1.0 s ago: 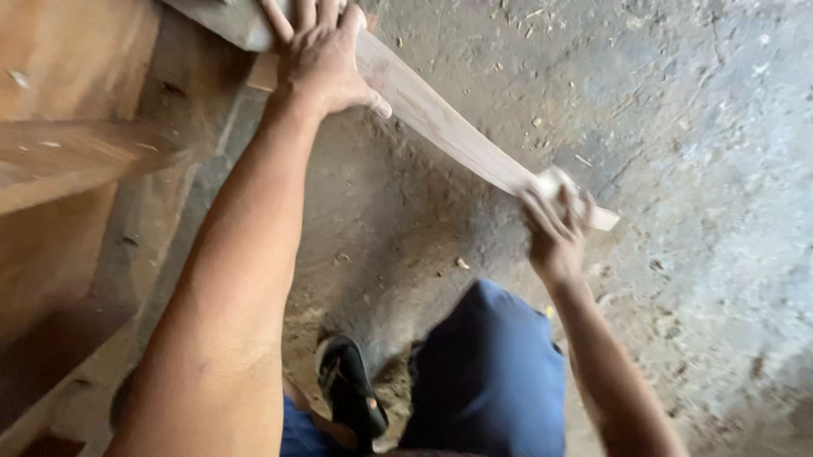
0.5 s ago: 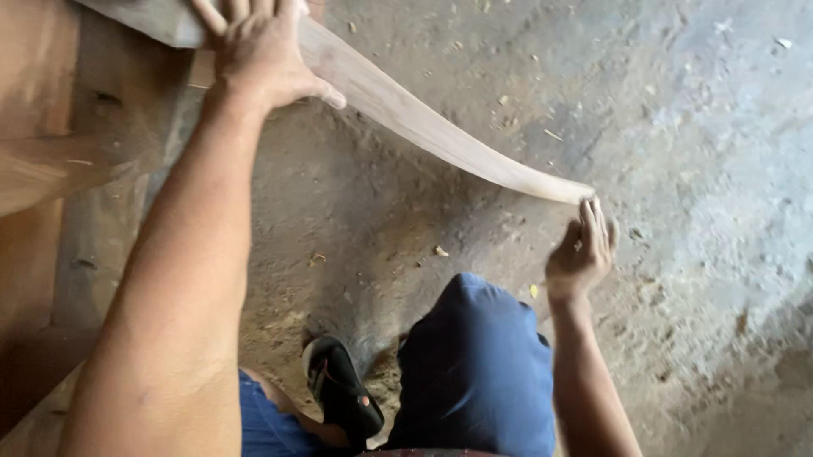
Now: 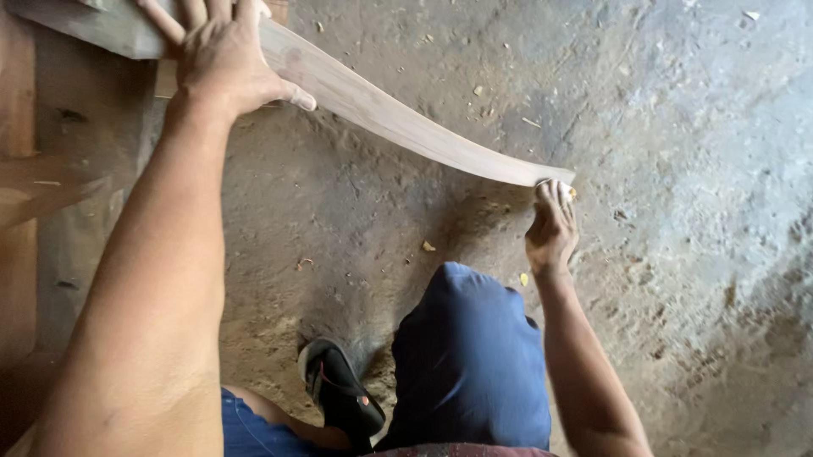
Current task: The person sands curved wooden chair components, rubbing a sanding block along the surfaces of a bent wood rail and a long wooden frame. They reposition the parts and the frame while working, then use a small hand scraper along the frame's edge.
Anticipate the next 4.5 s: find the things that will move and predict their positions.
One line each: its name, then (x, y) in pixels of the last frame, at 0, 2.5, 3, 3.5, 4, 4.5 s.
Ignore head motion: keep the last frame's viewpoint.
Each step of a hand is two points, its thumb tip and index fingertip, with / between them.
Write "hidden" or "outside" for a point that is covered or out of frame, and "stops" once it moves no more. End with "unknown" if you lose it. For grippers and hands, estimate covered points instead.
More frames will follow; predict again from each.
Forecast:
folded sandpaper piece: (559, 192) (564, 175) (485, 138) (518, 171) (481, 162) (355, 96)
right hand: (525, 187)/(520, 172) (547, 171)/(552, 151) (485, 160)/(479, 142) (527, 189)/(528, 175) (521, 170)/(520, 154) (463, 171)/(484, 148)

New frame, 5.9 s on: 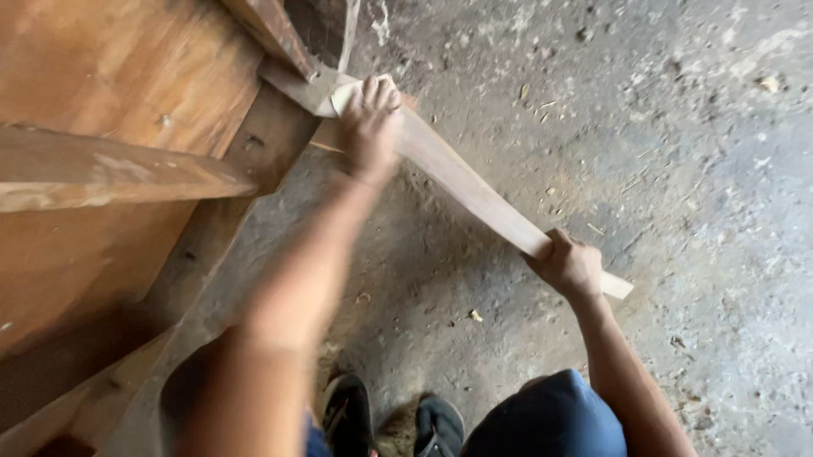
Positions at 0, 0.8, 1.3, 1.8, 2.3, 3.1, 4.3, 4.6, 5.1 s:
folded sandpaper piece: (356, 96) (337, 89) (410, 139) (344, 86) (341, 115) (323, 86) (525, 221) (389, 86) (554, 238)
left hand: (412, 95)/(409, 78) (394, 103)/(405, 77) (427, 132)/(434, 103) (398, 109)/(391, 75) (354, 94)/(343, 47) (366, 101)/(341, 65) (530, 222)/(546, 220) (436, 81)/(431, 90) (562, 234)/(570, 242)
right hand: (519, 243)/(542, 235) (517, 242)/(544, 236) (520, 246)/(542, 237) (518, 245)/(541, 234) (521, 244)/(545, 236) (518, 241)/(543, 236) (519, 247)/(545, 242) (520, 243)/(542, 231) (504, 268)/(531, 226)

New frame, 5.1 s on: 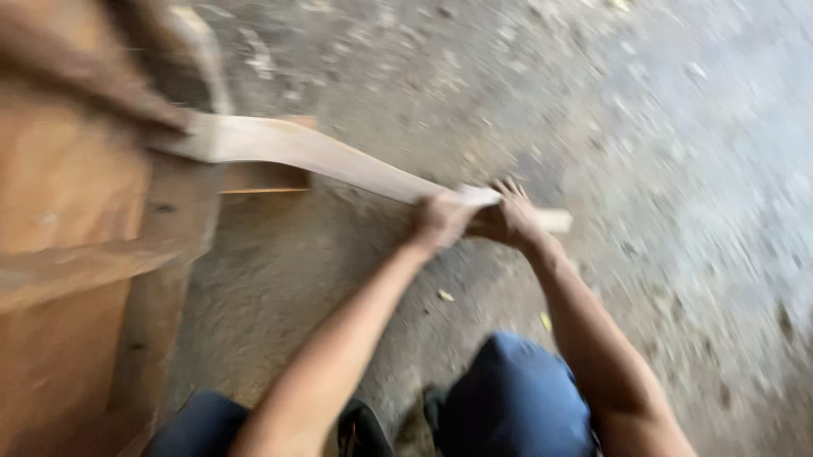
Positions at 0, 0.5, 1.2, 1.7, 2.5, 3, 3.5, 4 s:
folded sandpaper piece: (475, 197) (578, 217) (513, 233) (533, 212) (563, 245) (661, 249) outside outside
left hand: (480, 190)/(491, 195) (453, 228)/(450, 158) (435, 219)/(426, 174) (433, 220)/(424, 175) (434, 255)/(438, 178) (490, 269)/(503, 206) (503, 358)/(527, 312) outside
right hand: (452, 242)/(461, 195) (544, 216)/(541, 196) (527, 224)/(517, 201) (519, 222)/(514, 200) (553, 259)/(559, 241) (624, 283)/(644, 260) outside unknown

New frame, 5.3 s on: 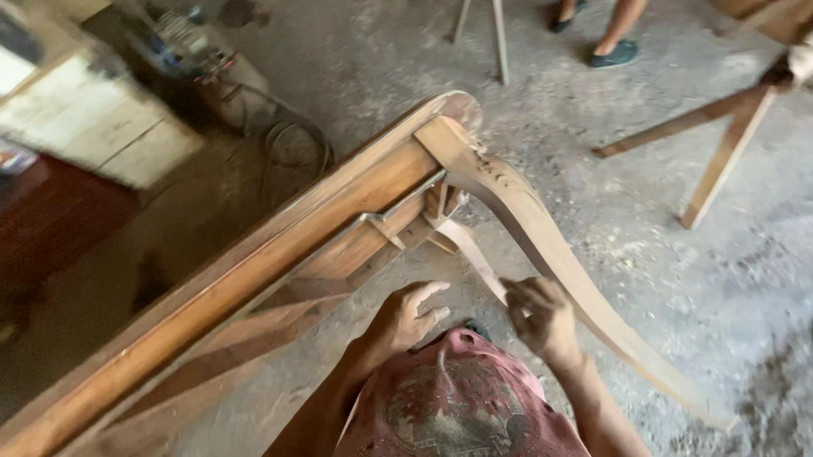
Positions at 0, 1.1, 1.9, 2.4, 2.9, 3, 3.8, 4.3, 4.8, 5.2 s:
folded sandpaper piece: (521, 294) (465, 182) (467, 191) (414, 178) (355, 228) (400, 188) (308, 264) (356, 273) (349, 259) (345, 268)
left hand: (442, 312)/(443, 285) (300, 247)/(270, 191) (304, 253)/(268, 196) (301, 246)/(270, 198) (293, 233)/(277, 197) (292, 234)/(277, 197) (285, 243)/(266, 203) (352, 289)/(368, 285) (350, 274)/(333, 254) (343, 264)/(327, 263)
right hand: (507, 292)/(500, 283) (441, 201)/(443, 182) (436, 205)/(435, 199) (414, 197)/(411, 194) (367, 229)/(355, 211) (371, 228)/(358, 208) (326, 262)/(319, 256) (373, 260)/(378, 255) (365, 262)/(361, 242) (352, 287)/(353, 247)

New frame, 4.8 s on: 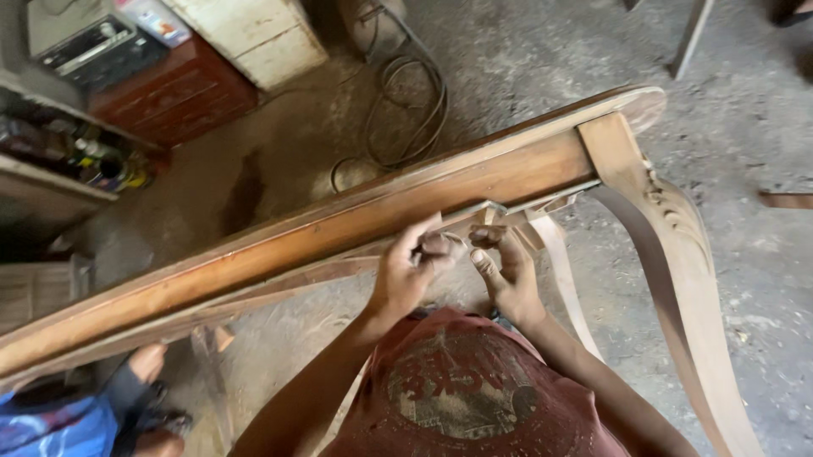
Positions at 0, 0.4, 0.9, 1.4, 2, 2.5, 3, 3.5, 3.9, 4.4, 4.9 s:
folded sandpaper piece: (455, 242) (445, 248) (479, 202) (433, 204) (443, 198) (503, 183) (426, 202) (468, 189) (428, 209) (495, 183) (492, 192)
left hand: (450, 257)/(438, 230) (442, 242)/(426, 235) (392, 218)/(388, 205) (341, 193)/(335, 178) (354, 211)/(331, 205) (357, 213)/(332, 210) (356, 212)/(333, 211) (353, 215)/(329, 216) stops
right hand: (472, 254)/(473, 230) (447, 271)/(464, 232) (465, 208)/(458, 194) (438, 209)/(426, 198) (471, 201)/(470, 188) (481, 194)/(476, 186) (446, 211)/(438, 201) (445, 203)/(438, 194) (431, 208)/(430, 205) (470, 200)/(468, 191) (480, 201)/(479, 198)

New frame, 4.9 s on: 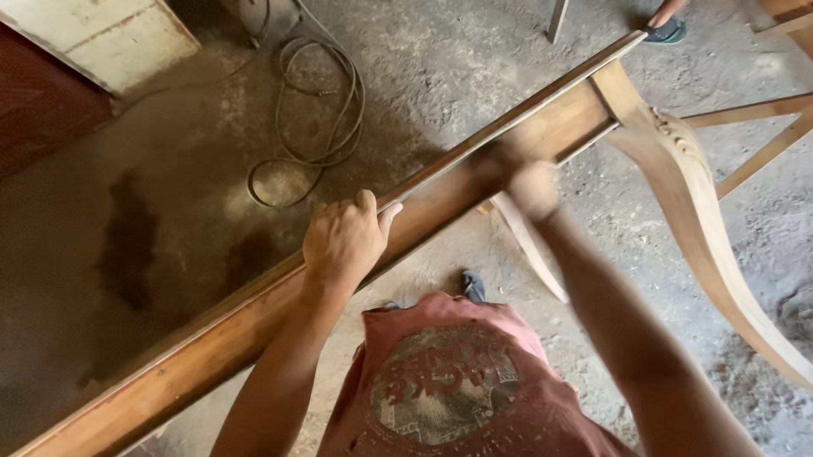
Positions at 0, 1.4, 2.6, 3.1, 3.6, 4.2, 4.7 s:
folded sandpaper piece: (502, 156) (484, 158) (505, 147) (477, 169) (536, 112) (528, 148) (532, 122)
left hand: (397, 205)/(364, 216) (393, 206)/(358, 217) (387, 203)/(351, 215) (380, 207)/(345, 218) (376, 207)/(340, 217) (377, 208)/(342, 218) (369, 222)/(336, 228)
right hand: (491, 168)/(488, 165) (518, 142)/(509, 129) (500, 143)/(499, 136) (487, 160)/(495, 158) (550, 101)/(541, 107) (534, 122)/(534, 115) (550, 104)/(551, 98)

